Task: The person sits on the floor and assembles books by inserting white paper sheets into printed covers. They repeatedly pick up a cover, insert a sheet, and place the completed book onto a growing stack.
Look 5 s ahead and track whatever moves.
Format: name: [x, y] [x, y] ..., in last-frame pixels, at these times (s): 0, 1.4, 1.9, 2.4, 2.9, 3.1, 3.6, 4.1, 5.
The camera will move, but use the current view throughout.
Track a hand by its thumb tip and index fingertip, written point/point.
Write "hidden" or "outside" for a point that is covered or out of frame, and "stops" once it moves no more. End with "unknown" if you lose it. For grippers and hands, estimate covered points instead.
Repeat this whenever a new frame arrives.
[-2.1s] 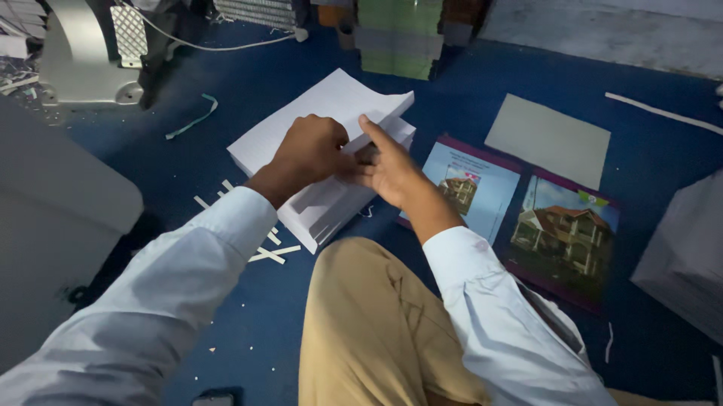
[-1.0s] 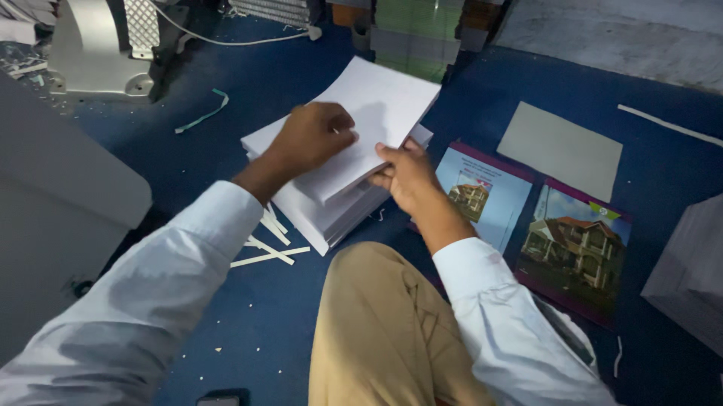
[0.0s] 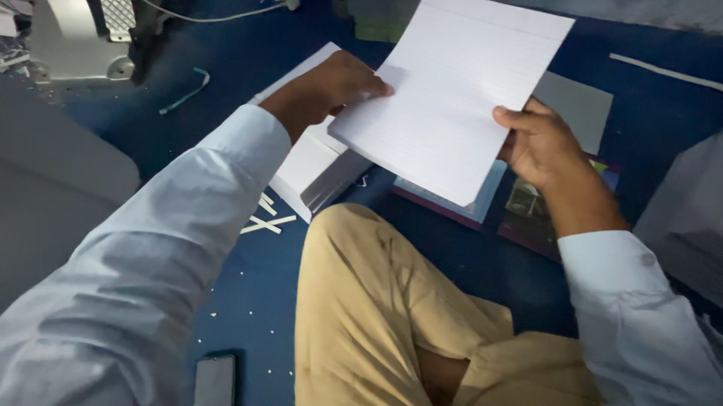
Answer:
bundle of white lined sheets: [454, 96] [529, 158] [525, 160] [531, 164] [519, 189] [517, 191] [520, 183] [522, 161] [515, 160]
left hand: [391, 92]/[383, 89] [475, 151]/[461, 143] [460, 150]/[451, 141] [488, 148]/[473, 156] [482, 185]/[463, 169] [487, 186]/[478, 164] [487, 184]/[472, 156] [489, 153]/[467, 122] [483, 148]/[461, 126]
right hand: [497, 111]/[491, 95] [561, 177]/[552, 166] [555, 177]/[544, 167] [558, 181]/[550, 174] [547, 199]/[545, 190] [549, 199]/[547, 191] [550, 196]/[546, 186] [552, 173]/[543, 166] [548, 174]/[538, 161]

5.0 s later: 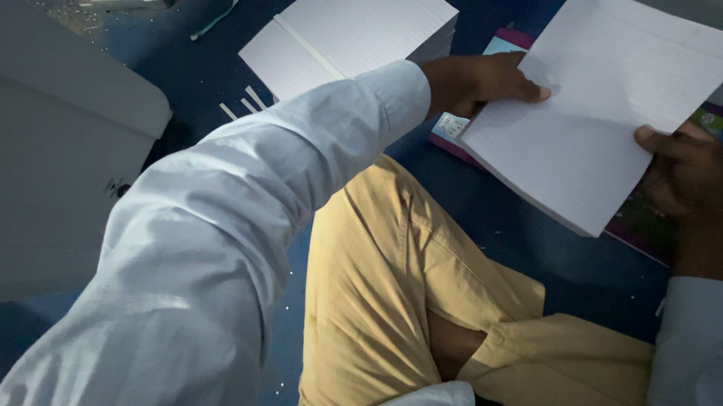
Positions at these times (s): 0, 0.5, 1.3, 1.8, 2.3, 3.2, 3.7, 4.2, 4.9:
bundle of white lined sheets: [593, 111] [590, 112] [601, 125] [585, 89] [574, 72] [592, 93] [619, 134] [591, 158] [585, 161]
printed cover with house photo: [655, 209] [655, 209] [655, 209] [655, 209] [664, 147] outside outside [678, 112] [662, 127]
left hand: [549, 93]/[526, 60] [551, 95]/[524, 55] [551, 117]/[543, 93] [534, 99]/[526, 75] [527, 84]/[519, 64] [548, 102]/[540, 84] [577, 139]/[574, 122] [561, 153]/[557, 133] [547, 125]/[556, 137]
right hand: [637, 132]/[628, 112] [632, 126]/[624, 118] [642, 144]/[646, 130] [664, 140]/[653, 139] [568, 211]/[598, 152] outside outside [594, 178]/[600, 178] [577, 182]/[591, 183]

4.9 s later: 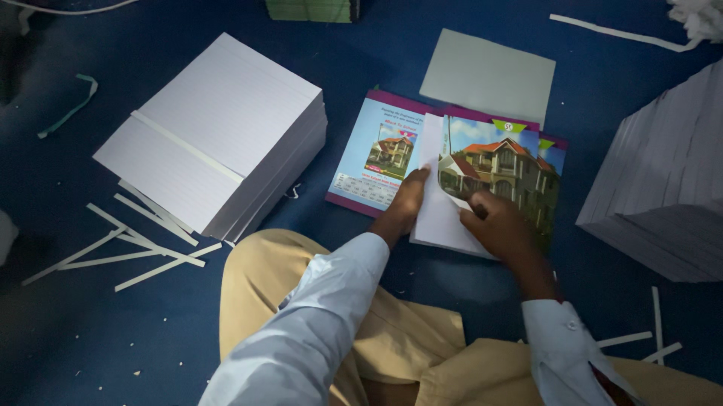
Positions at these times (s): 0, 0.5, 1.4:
printed cover with house photo: [491, 175] [477, 185] [472, 186]
right hand: [460, 215]/[471, 213] [444, 223]/[455, 214] [447, 213]/[466, 184]

